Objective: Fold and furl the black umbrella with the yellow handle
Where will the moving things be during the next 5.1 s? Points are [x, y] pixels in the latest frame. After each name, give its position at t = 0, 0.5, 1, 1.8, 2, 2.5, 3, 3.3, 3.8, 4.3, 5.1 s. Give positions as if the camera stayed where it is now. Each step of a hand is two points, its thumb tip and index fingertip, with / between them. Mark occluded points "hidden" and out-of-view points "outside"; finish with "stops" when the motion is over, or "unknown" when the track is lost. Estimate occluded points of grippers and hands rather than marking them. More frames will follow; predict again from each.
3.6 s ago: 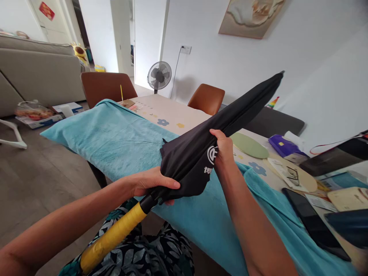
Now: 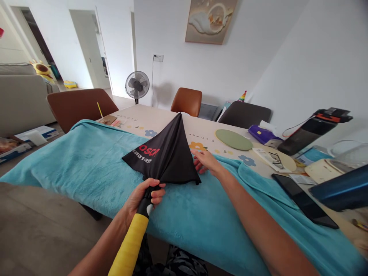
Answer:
black umbrella with yellow handle: [163, 161] [163, 162] [162, 162] [163, 163] [163, 163] [162, 164] [174, 165] [180, 163] [183, 163] [191, 160] [199, 161]
left hand: [159, 181]/[159, 185] [159, 182]/[160, 185] [161, 184]/[152, 189] [160, 183]/[161, 188] [160, 183]/[162, 188] [162, 184]/[162, 190] [183, 185]/[184, 193] [194, 186]/[195, 190] [199, 191]/[201, 195] [181, 153]/[181, 158] [196, 149]/[198, 153]
right hand: [190, 150]/[195, 157] [199, 145]/[205, 154] [205, 146]/[210, 155] [199, 146]/[197, 144] [195, 149]/[195, 148] [192, 149]/[192, 152] [184, 177]/[181, 195] [180, 172]/[188, 190] [181, 177]/[188, 187] [190, 169]/[189, 172] [199, 180]/[202, 189]

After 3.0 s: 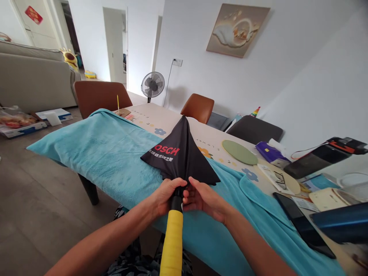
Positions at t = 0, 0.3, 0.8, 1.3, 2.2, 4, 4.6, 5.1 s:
black umbrella with yellow handle: [181, 163] [187, 162] [190, 163] [198, 162] [205, 165] [190, 157] [191, 160] [193, 160]
left hand: [187, 183]/[186, 189] [197, 186]/[197, 189] [201, 190]/[203, 195] [189, 153]/[188, 157] [203, 153]/[204, 157] unknown
right hand: [189, 176]/[183, 191] [185, 170]/[190, 188] [185, 176]/[191, 186] [195, 169]/[194, 172] [202, 181]/[204, 190] [184, 171]/[183, 174] stops

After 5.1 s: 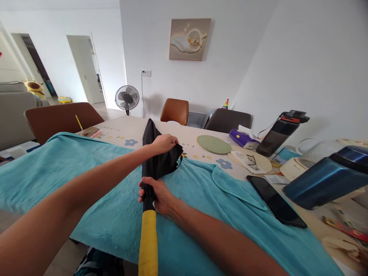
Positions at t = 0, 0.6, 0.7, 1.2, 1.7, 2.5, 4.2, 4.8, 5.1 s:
black umbrella with yellow handle: [155, 163] [152, 161] [151, 160] [151, 161] [149, 161] [146, 162] [159, 157] [156, 162] [154, 162]
left hand: [174, 146]/[178, 146] [133, 138]/[138, 136] [130, 144]/[133, 142] [121, 145]/[124, 145] [118, 157]/[118, 156] [107, 155]/[115, 157] [151, 145]/[152, 149] [153, 146]/[159, 150] [152, 148]/[158, 152]
right hand: [142, 178]/[143, 180] [142, 176]/[142, 182] [145, 173]/[142, 181] [140, 179]/[142, 182] [141, 177]/[146, 180] [142, 180]/[146, 182] [151, 176]/[157, 178] [141, 183]/[146, 186] [142, 176]/[139, 179]

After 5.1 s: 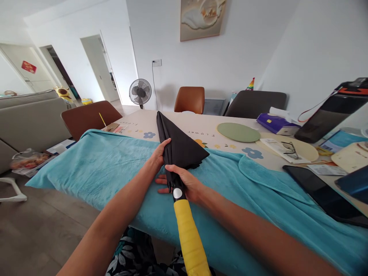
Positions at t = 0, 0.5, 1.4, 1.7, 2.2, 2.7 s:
left hand: [171, 140]/[178, 144] [167, 139]/[164, 137] [189, 130]/[195, 128] [161, 139]/[166, 136] [142, 143]/[142, 141] [135, 147]/[135, 146]
right hand: [166, 167]/[163, 170] [167, 173]/[171, 175] [167, 174]/[168, 176] [167, 173]/[169, 175] [175, 157]/[170, 170] [169, 166]/[172, 172]

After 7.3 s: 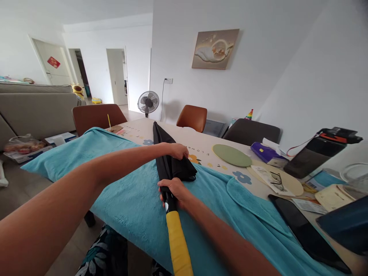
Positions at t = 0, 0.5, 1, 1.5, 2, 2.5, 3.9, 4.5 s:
black umbrella with yellow handle: [168, 167] [169, 164] [168, 161] [166, 160] [168, 161] [169, 164] [161, 160] [160, 159]
left hand: [180, 158]/[188, 159] [166, 155]/[162, 160] [169, 159]/[169, 159] [165, 157]/[167, 159] [150, 146]/[149, 146] [183, 156]/[192, 156] [125, 151]/[128, 149] [155, 176]/[160, 178]
right hand: [159, 184]/[161, 187] [157, 184]/[160, 184] [157, 181]/[162, 183] [157, 176]/[156, 177] [159, 176]/[161, 178] [159, 176]/[160, 178] [159, 176]/[162, 179] [160, 174]/[160, 177]

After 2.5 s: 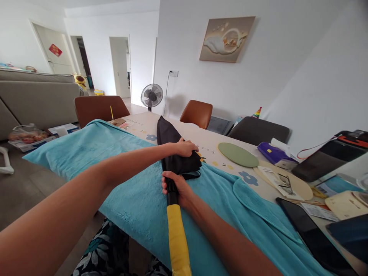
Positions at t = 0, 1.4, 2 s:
black umbrella with yellow handle: [174, 161] [166, 157] [165, 156]
left hand: [189, 153]/[198, 154] [128, 146]/[131, 143] [159, 174]/[165, 176]

